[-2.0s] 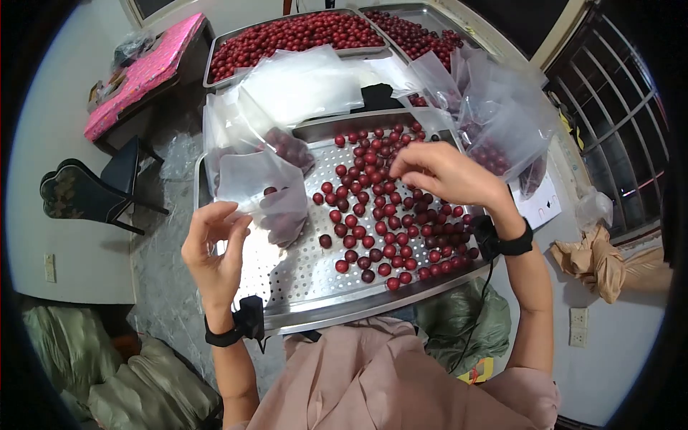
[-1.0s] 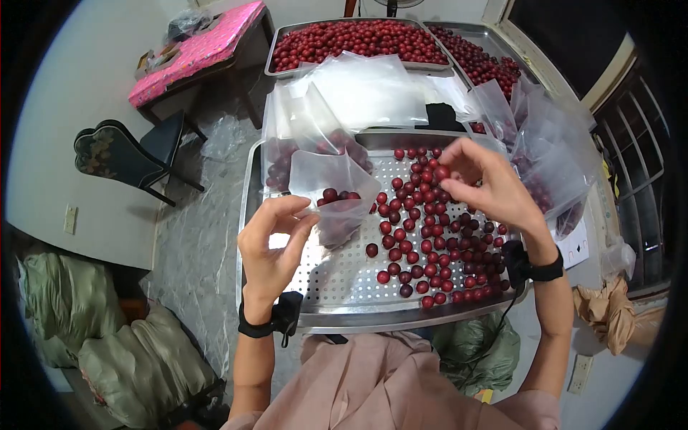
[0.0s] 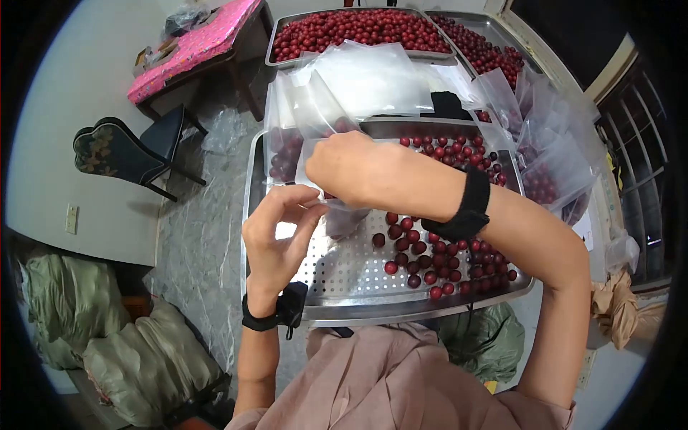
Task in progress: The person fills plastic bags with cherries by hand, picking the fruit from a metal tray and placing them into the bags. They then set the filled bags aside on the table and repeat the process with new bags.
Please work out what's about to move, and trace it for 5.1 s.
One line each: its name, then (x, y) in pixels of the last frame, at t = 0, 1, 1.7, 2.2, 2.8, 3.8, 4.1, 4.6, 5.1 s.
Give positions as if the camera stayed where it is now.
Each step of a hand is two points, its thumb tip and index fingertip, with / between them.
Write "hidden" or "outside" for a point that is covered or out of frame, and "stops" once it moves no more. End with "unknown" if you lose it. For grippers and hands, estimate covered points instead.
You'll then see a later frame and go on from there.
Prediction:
clear plastic bag of cherries: (340, 211) (329, 181) (333, 182) (334, 179) (331, 177) (330, 201) (335, 198) (340, 180) (339, 178)
red cherry: hidden hidden hidden (387, 188) (373, 120) hidden hidden hidden hidden
left hand: (319, 209)/(311, 194) (295, 180)/(285, 153) (300, 190)/(291, 168) (300, 189)/(288, 168) (301, 190)/(286, 159) (307, 196)/(289, 169) (305, 196)/(285, 169) (310, 198)/(307, 177) (306, 195)/(300, 176)
right hand: (333, 182)/(336, 180) (353, 150)/(349, 150) (418, 169)/(408, 164) (386, 199)/(385, 184) (381, 131)/(372, 114) (337, 187)/(337, 182) (315, 167)/(305, 164) (382, 166)/(366, 151) (468, 199)/(461, 194)

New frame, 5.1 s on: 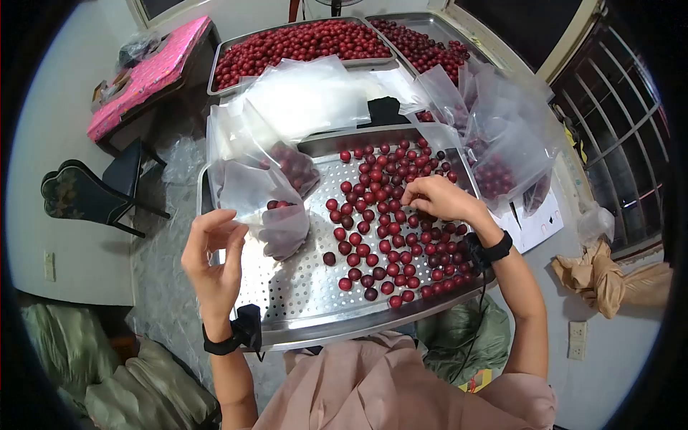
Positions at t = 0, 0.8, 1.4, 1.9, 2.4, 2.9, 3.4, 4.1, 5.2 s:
red cherry: hidden hidden hidden hidden hidden hidden (459, 224) (421, 199) hidden
left hand: (241, 230)/(231, 214) (236, 225)/(225, 213) (236, 224)/(225, 210) (234, 224)/(225, 210) (237, 224)/(226, 211) (236, 226)/(225, 211) (237, 228)/(226, 211) (242, 229)/(230, 211) (243, 236)/(219, 226)
right hand: (414, 204)/(407, 200) (458, 198)/(454, 195) (467, 191)/(463, 185) (467, 206)/(464, 205) (463, 229)/(463, 220) (464, 226)/(461, 216) (461, 233)/(460, 219) (432, 212)/(424, 188) (247, 161)/(239, 157)

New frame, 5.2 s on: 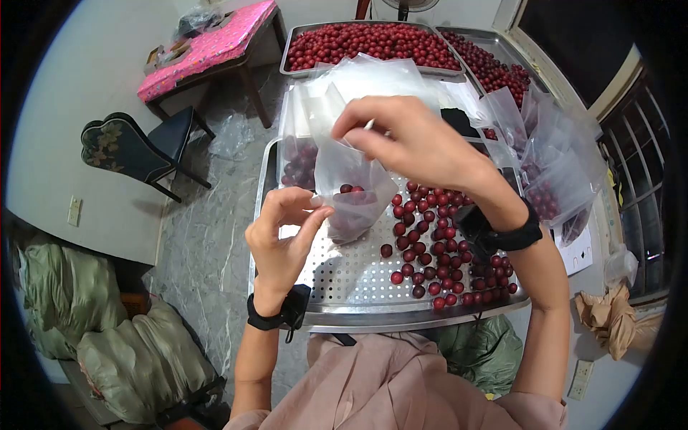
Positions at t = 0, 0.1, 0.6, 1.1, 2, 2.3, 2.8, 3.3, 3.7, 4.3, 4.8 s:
clear plastic bag of cherries: (353, 190) (352, 190) (348, 190) (351, 192) (348, 188) (348, 188) (350, 189) (349, 208) (351, 197) (339, 193) (351, 195)
red cherry: hidden hidden hidden hidden hidden (418, 197) (417, 159) hidden hidden hidden hidden
left hand: (326, 209)/(306, 194) (326, 208)/(310, 196) (330, 212)/(318, 204) (324, 216)/(315, 211) (321, 213)/(311, 209) (320, 212)/(312, 208) (321, 213)/(313, 206) (322, 216)/(303, 203) (323, 214)/(306, 201) (313, 217)/(300, 205) (320, 208)/(316, 201)
right hand: (358, 136)/(345, 131) (383, 130)/(369, 119) (370, 169)/(365, 166) (408, 170)/(400, 164) (436, 184)/(437, 179) (423, 211)/(430, 195) (425, 172)/(426, 157) (347, 181)/(345, 173) (346, 152)/(336, 147) (371, 174)/(368, 170) (387, 194)/(383, 190)

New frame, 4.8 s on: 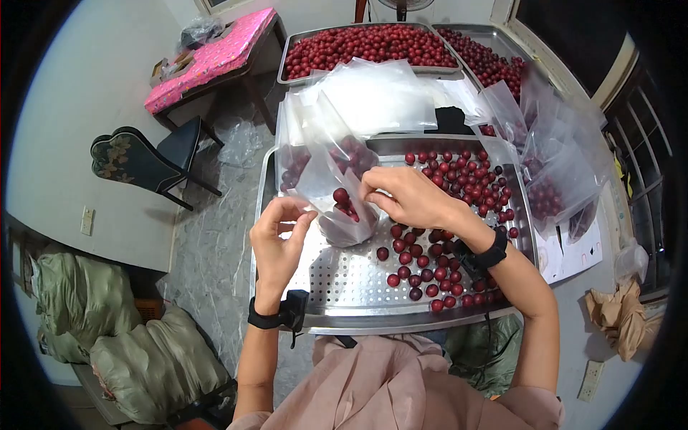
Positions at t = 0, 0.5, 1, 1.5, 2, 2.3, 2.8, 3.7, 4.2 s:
clear plastic bag of cherries: (338, 200) (342, 194) (346, 191) (350, 208) (364, 177) (399, 133) (447, 37) (476, 66) (488, 68)
left hand: (309, 214)/(304, 208) (331, 212)/(304, 175) (338, 177)/(327, 162) (353, 203)/(335, 178) (361, 152)/(359, 149) (414, 83)/(407, 90) outside (480, 47)/(473, 47) (498, 62)/(484, 52)
right hand: (374, 198)/(370, 194) (382, 191)/(380, 187) (383, 184)/(381, 181) (358, 201)/(359, 183) (426, 218)/(429, 160) (492, 284)/(502, 251) (508, 285)/(511, 274) (519, 275)/(520, 271) (520, 273)/(521, 270)

